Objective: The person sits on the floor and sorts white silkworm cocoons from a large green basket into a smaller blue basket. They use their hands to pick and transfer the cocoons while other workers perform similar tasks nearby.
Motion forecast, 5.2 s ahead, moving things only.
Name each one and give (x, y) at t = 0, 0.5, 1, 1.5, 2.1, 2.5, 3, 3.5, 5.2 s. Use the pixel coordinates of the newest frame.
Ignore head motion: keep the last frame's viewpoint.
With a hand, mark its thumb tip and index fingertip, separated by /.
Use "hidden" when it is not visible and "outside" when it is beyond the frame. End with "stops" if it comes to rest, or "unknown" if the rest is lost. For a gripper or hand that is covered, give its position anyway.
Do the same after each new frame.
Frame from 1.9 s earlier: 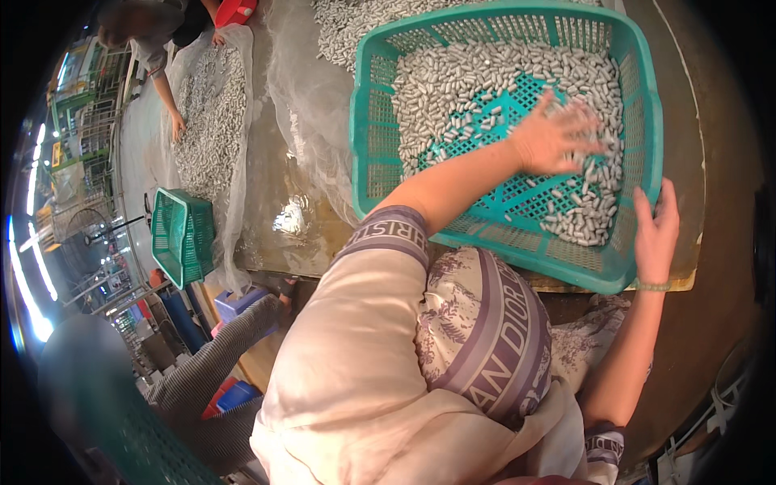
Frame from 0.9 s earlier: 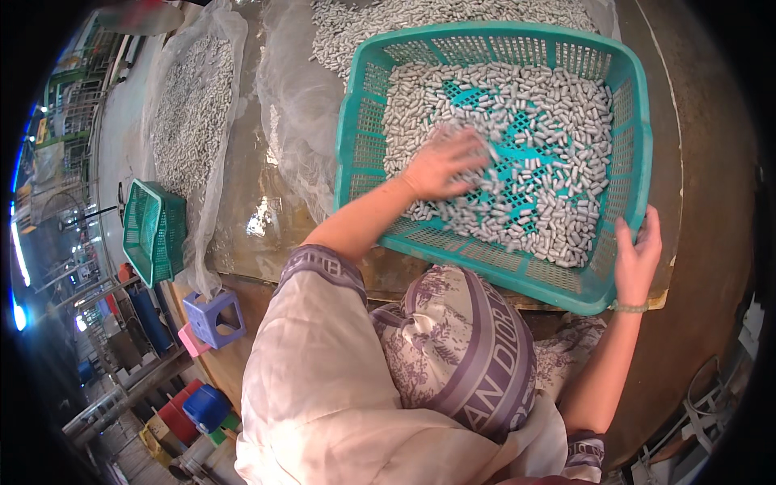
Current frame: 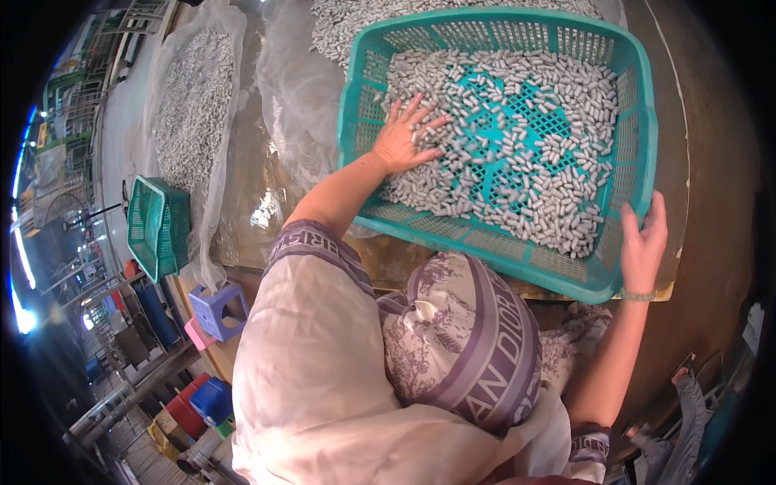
batch of white silkworm cocoons: (500, 145) (495, 135) (501, 125) (495, 123) (485, 123) (484, 126) (487, 145) (493, 141) (496, 155)
left hand: (444, 155)/(456, 124) (545, 131)/(564, 110) (565, 231)/(585, 223) (545, 248)/(565, 246) (491, 75)/(456, 57) (599, 132)/(602, 106) (470, 117)/(455, 76) (525, 215)/(552, 192) (433, 146)/(411, 120)

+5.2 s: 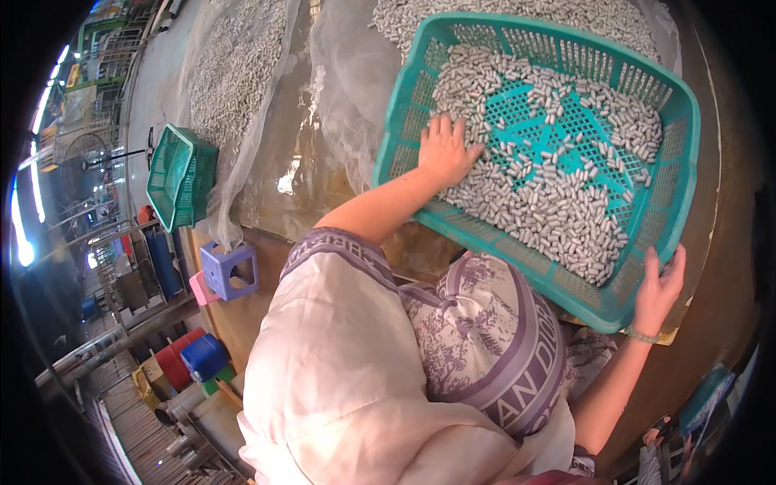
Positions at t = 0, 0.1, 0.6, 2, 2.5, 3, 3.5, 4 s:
large green plastic basket: (541, 162) (539, 164) (540, 163) (542, 164) (536, 159) (543, 160) (552, 154) (555, 150)
batch of white silkworm cocoons: (538, 167) (536, 168) (535, 165) (542, 157) (539, 147) (541, 144) (549, 154) (544, 154)
left hand: (478, 146)/(461, 116) (485, 166)/(454, 141) (476, 196)/(494, 149) (486, 157)/(501, 126) (605, 166)/(619, 140) (529, 70)/(506, 53) (626, 149)/(630, 122) (584, 115)/(575, 84)

